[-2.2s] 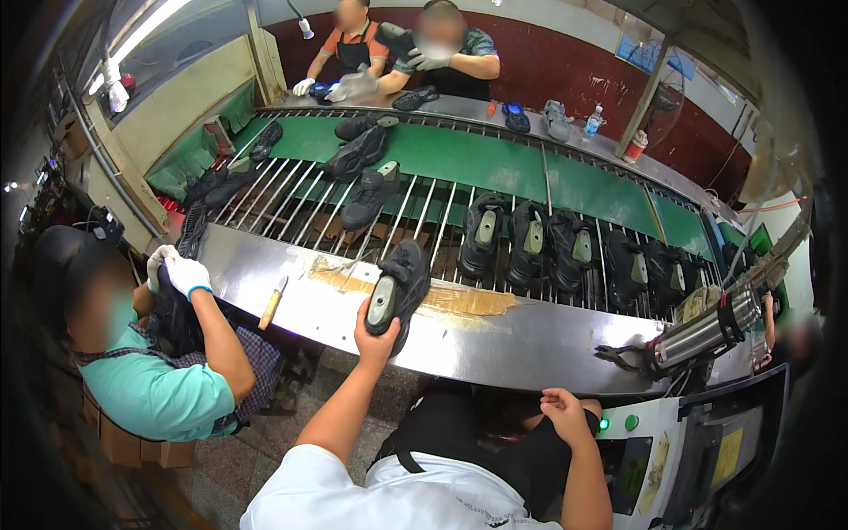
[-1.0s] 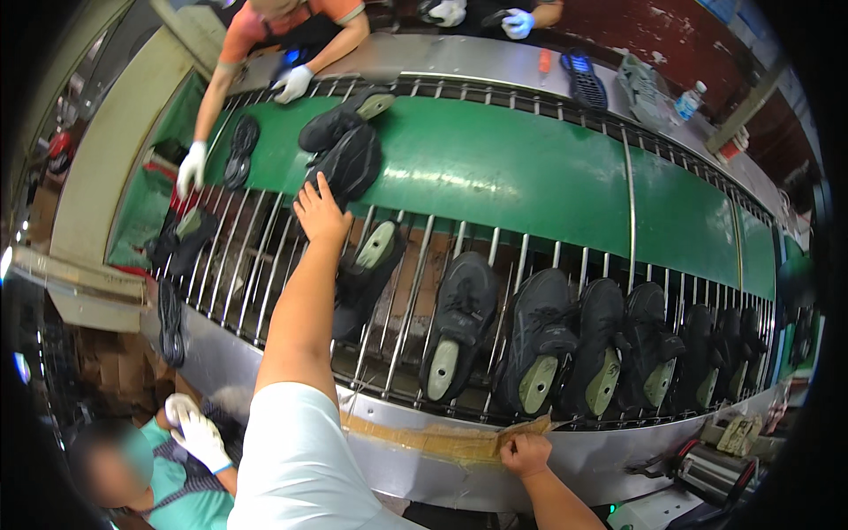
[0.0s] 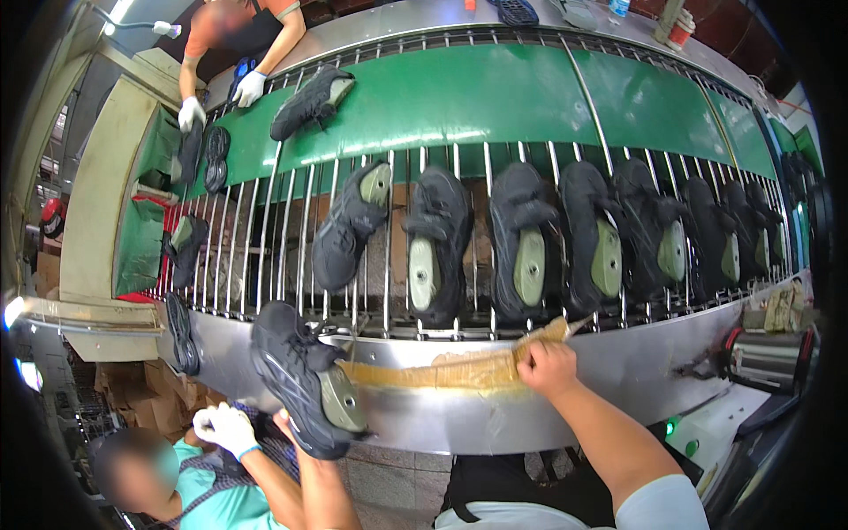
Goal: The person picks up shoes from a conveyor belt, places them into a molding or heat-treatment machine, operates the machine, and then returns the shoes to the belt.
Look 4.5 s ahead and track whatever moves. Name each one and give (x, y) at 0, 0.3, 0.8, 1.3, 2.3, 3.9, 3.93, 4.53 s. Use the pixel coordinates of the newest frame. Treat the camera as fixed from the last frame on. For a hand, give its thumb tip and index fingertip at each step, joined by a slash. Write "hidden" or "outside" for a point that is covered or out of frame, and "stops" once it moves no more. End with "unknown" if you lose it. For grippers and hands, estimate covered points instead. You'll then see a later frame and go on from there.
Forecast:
black shoe on green last: (305, 378) (449, 456) outside hidden hidden hidden hidden hidden
left hand: (279, 412)/(300, 384) (410, 496)/(455, 446) (621, 525)/(621, 519) (563, 395)/(559, 394) (623, 508)/(623, 503) (506, 389)/(500, 392) (506, 390)/(502, 393) (533, 394)/(526, 396)
right hand: (528, 357)/(535, 359) (524, 391)/(525, 378) outside/(666, 519) unknown

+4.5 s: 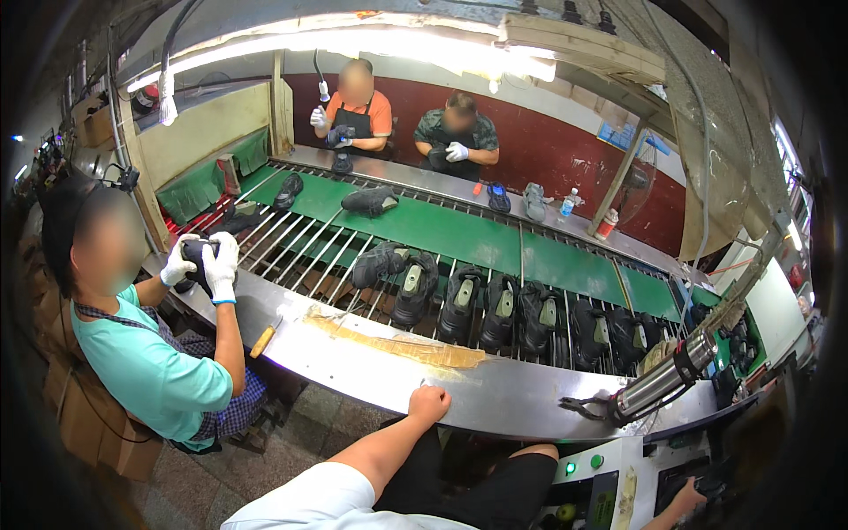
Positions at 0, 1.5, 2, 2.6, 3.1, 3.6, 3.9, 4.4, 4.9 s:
black shoe on green last: (709, 486) (343, 353) (348, 352) (351, 345) (352, 347) (352, 348) (353, 350) (350, 353) (359, 338)
left hand: (446, 394)/(440, 399) (342, 357)/(336, 332) (350, 341)/(340, 327) (353, 333)/(340, 319) (351, 335)/(341, 322) (352, 334)/(340, 320) (350, 334)/(340, 320) (341, 328)/(332, 316) (347, 325)/(336, 306)
right hand: (697, 480)/(704, 497) (563, 433)/(569, 426) (614, 434)/(615, 433) (609, 434)/(609, 435) (608, 432)/(607, 433) (609, 429)/(608, 433) (607, 428)/(605, 431) (601, 454)/(601, 455) unknown

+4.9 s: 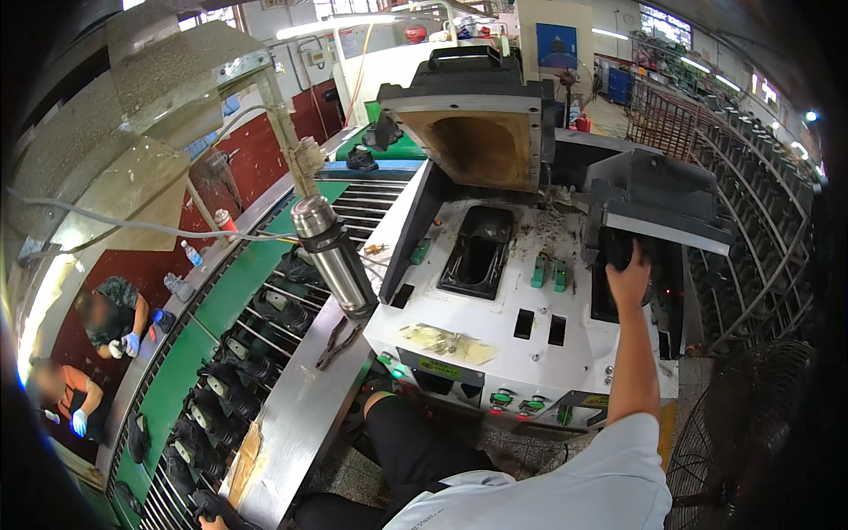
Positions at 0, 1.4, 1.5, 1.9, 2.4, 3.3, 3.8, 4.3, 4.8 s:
black shoe on green last: (619, 252) (272, 428) (242, 455) (243, 486) stops
black shoe on green last: (219, 511) (223, 521) (223, 521) (223, 521) (226, 517) (230, 517) (232, 522) (230, 517) (224, 511)
left hand: (214, 512)/(201, 512) (258, 470)/(258, 445) (244, 487)/(236, 468) (247, 492)/(229, 485) (203, 502)/(194, 507) (230, 508)/(205, 510) (217, 517)/(238, 517) (200, 487)/(192, 491) (216, 498)/(212, 502)
right hand: (614, 265)/(638, 238) (322, 446)/(312, 420) (309, 470)/(285, 450) (335, 379)/(323, 365) (376, 335)/(372, 332) (379, 323)/(381, 324) stops

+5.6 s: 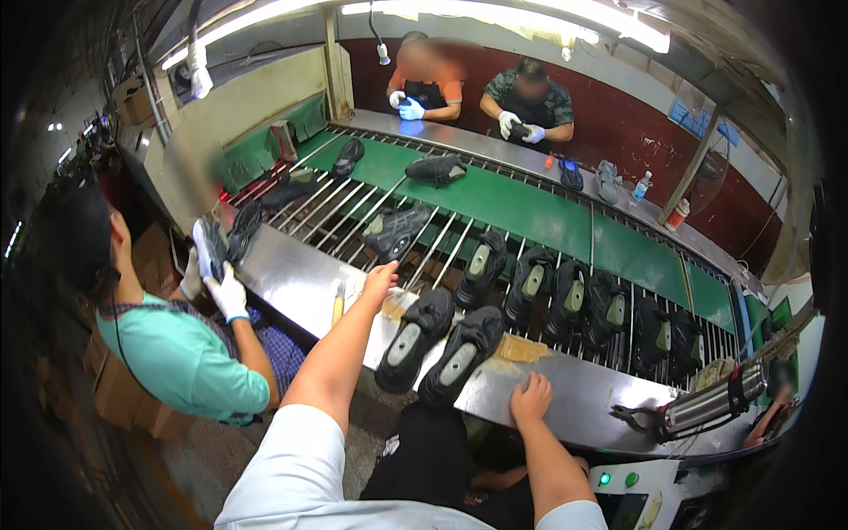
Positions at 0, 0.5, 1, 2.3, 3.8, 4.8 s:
left hand: (395, 262)/(394, 268) (382, 228)/(366, 238) (381, 225)/(385, 227) (483, 451)/(491, 449) outside (430, 329)/(396, 305)

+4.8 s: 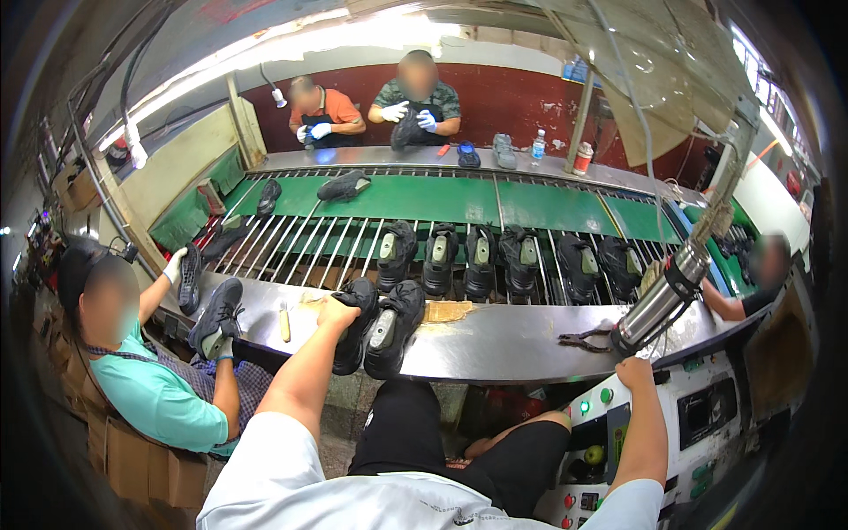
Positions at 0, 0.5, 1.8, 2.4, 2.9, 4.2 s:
left hand: (357, 314)/(324, 303) (357, 314)/(317, 304) (354, 315)/(334, 316) (354, 316)/(334, 316) (347, 262)/(334, 256) (399, 202)/(397, 209)
right hand: (620, 366)/(623, 371) (618, 361)/(624, 366) (618, 360)/(621, 365) (618, 359)/(621, 365) (598, 360)/(605, 364) (459, 330)/(470, 338)

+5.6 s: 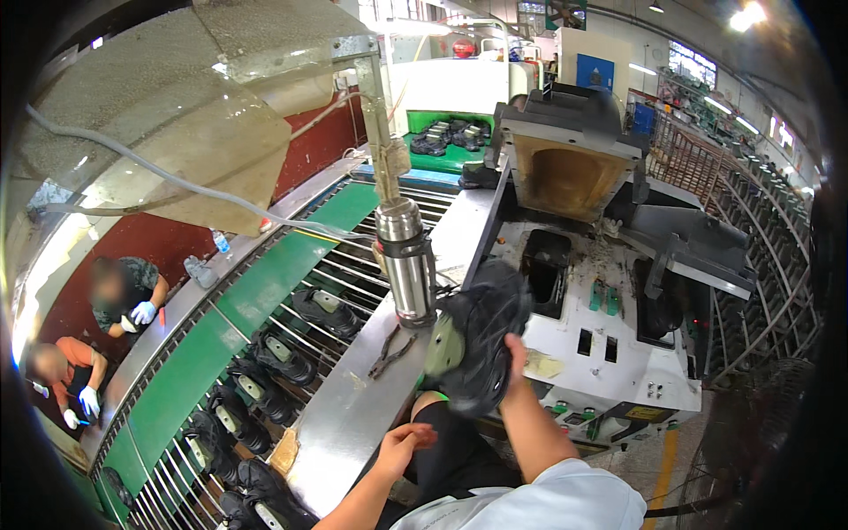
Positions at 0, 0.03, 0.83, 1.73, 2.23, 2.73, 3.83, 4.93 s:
black shoe on green last: (238, 511) (238, 511) (238, 511) (238, 511) (238, 511) (238, 511) (238, 511) (262, 522)
black shoe on green last: (657, 307) (657, 307) (657, 307) (661, 285) (659, 290) hidden (309, 480) (310, 476)
black shoe on green last: (477, 338) (492, 331) (545, 271) (541, 262) hidden hidden hidden hidden
left hand: (417, 433)/(429, 427) (411, 435)/(421, 431) (367, 453)/(371, 455) (440, 375)/(445, 372) (396, 491)/(397, 486) (393, 496)/(396, 493) (312, 489)/(289, 482) (257, 520)/(251, 527)
right hand: (511, 336)/(481, 326) (522, 328)/(498, 320) (537, 253)/(560, 236) (653, 304)/(672, 281) (654, 282)/(672, 265) unknown

